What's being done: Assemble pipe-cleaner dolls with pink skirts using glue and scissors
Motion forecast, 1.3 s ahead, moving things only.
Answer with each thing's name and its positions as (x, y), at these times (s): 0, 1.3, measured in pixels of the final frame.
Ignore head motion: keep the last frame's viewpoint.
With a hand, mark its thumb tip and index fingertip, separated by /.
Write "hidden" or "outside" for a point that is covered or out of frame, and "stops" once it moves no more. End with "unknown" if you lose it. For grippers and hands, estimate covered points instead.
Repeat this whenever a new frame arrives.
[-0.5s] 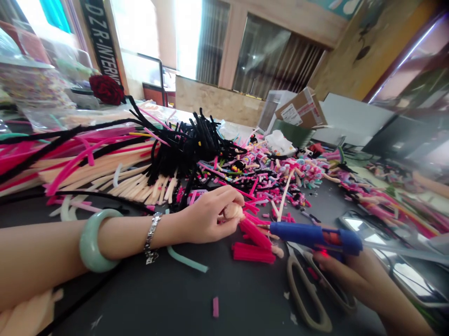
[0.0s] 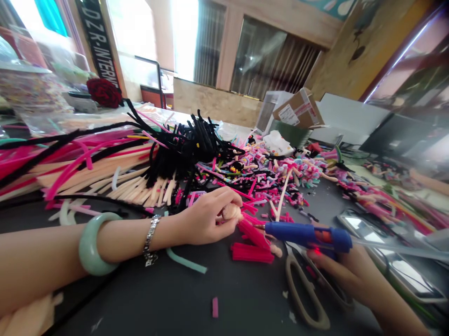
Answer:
blue hot glue gun: (311, 235) (339, 242)
right hand: (305, 246)/(303, 245) (330, 251)/(326, 239)

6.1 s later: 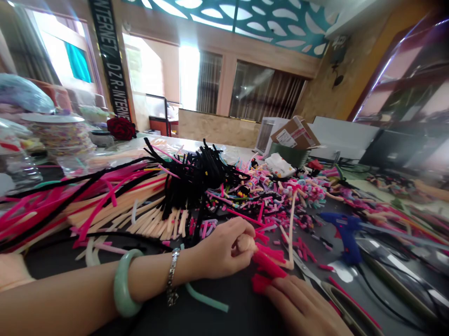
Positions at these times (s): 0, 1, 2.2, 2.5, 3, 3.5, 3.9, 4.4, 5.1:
pipe-cleaner doll with pink skirt: (262, 259) (261, 260) (264, 261) (268, 262) (267, 255) (268, 255) (270, 258) (271, 259) (273, 263)
short pink pipe-cleaner piece: hidden (267, 274) (273, 262) (275, 255) (273, 249) (273, 248) (276, 250) (277, 251) hidden
left hand: (249, 251)/(253, 241) (249, 250)/(252, 241) (251, 249)/(257, 240) (252, 253)/(259, 247) (249, 249)/(257, 244) (252, 249)/(260, 246) (253, 255)/(263, 254) (256, 258)/(263, 257) (256, 262)/(262, 259)
right hand: (285, 317)/(262, 291) (283, 295)/(265, 288) (299, 285)/(277, 262) (301, 277)/(285, 257) (294, 270)/(284, 263) (293, 267)/(287, 262) (291, 266)/(293, 270) (289, 267)/(292, 272) (294, 292)/(281, 278)

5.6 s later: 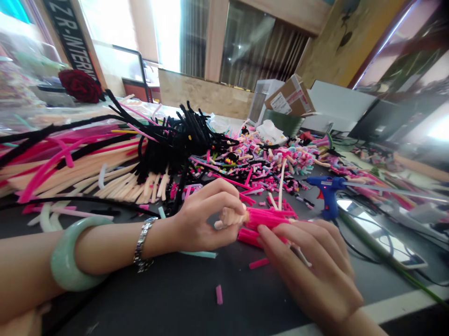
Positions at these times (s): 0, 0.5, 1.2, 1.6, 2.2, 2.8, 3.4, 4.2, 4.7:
pipe-cleaner doll with pink skirt: (255, 218) (260, 235) (260, 240) (262, 246) (263, 250) (262, 252) (261, 250) (261, 254) (261, 256)
left hand: (241, 218)/(245, 215) (240, 243)/(252, 248) (247, 252)/(240, 261) (245, 266)/(245, 273) (248, 268)/(245, 272) (248, 267)/(242, 273) (248, 265)/(243, 270) (246, 267)/(243, 274) (247, 270)/(245, 278)
right hand: (277, 244)/(262, 233) (252, 236)/(262, 205) (250, 254)/(258, 218) (254, 255)/(254, 229) (259, 243)/(262, 248) (252, 245)/(264, 253) (252, 245)/(264, 252) (250, 240)/(261, 256) (251, 239)/(262, 258)

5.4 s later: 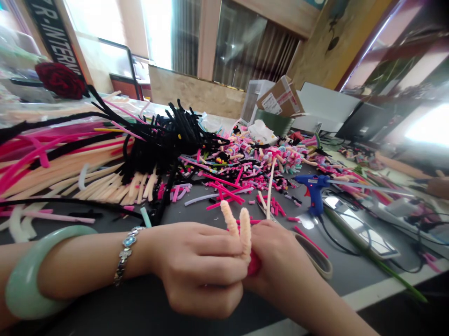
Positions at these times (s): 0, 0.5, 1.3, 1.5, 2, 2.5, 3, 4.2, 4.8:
pipe-cleaner doll with pink skirt: (250, 259) (250, 260) (250, 249) (250, 250) (253, 242) (246, 242) (245, 240) (245, 229) (245, 230)
left hand: (235, 281)/(232, 282) (240, 281)/(232, 283) (239, 255)/(242, 275) (240, 261)/(238, 271) (236, 248)/(250, 253) (246, 249)/(245, 235) (245, 246)/(244, 233) (236, 221)/(235, 222) (240, 230)/(239, 223)
right hand: (231, 254)/(233, 262) (236, 257)/(242, 268) (238, 241)/(249, 253) (240, 243)/(248, 253) (245, 239)/(244, 232) (254, 227)/(245, 232) (257, 226)/(246, 235) (242, 230)/(255, 236) (241, 231)/(248, 232)

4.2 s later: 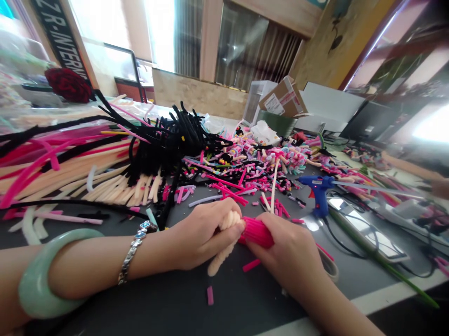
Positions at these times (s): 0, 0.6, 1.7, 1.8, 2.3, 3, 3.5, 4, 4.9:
pipe-cleaner doll with pink skirt: (249, 231) (249, 231) (249, 231) (250, 231) (249, 232) (239, 199) (234, 191) (230, 183) (230, 184)
scissors with beige handles: (328, 266) (328, 266) (328, 266) (328, 266) (328, 266) (297, 244) (327, 237) (296, 247) (272, 240)
left hand: (241, 223)/(239, 224) (244, 232)/(243, 225) (245, 229)/(252, 227) (245, 231)/(252, 229) (244, 228)/(248, 222) (233, 192)/(234, 191) (231, 189)/(229, 187) (223, 180)/(221, 181) (226, 184)/(224, 182)
right hand: (246, 232)/(259, 237) (245, 233)/(252, 233) (246, 241)/(256, 237) (248, 240)/(259, 240) (265, 229)/(267, 224) (302, 248)/(307, 254) (349, 256)/(341, 239) (293, 276)/(296, 282) (270, 274)/(266, 266)

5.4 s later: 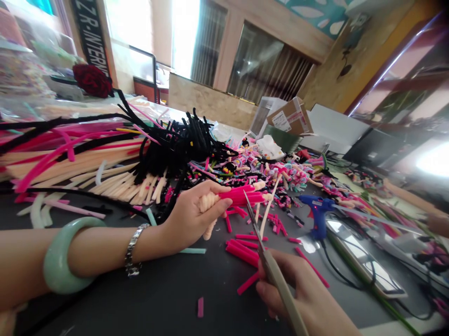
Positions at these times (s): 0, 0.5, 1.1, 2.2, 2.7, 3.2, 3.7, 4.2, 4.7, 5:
left hand: (232, 200)/(230, 195) (232, 200)/(229, 195) (230, 203)/(228, 196) (230, 202)/(234, 195) (229, 207)/(234, 201) (230, 215)/(238, 208) (230, 210)/(237, 182) (233, 211)/(235, 197) (232, 217)/(236, 194) (233, 215)/(239, 190)
right hand: (255, 286)/(257, 289) (251, 273)/(248, 276) (246, 274)/(253, 287) (243, 298)/(262, 292) outside/(258, 283) outside/(261, 281) (251, 267)/(269, 290) (250, 265)/(266, 286) (242, 270)/(258, 274) (243, 269)/(257, 262)

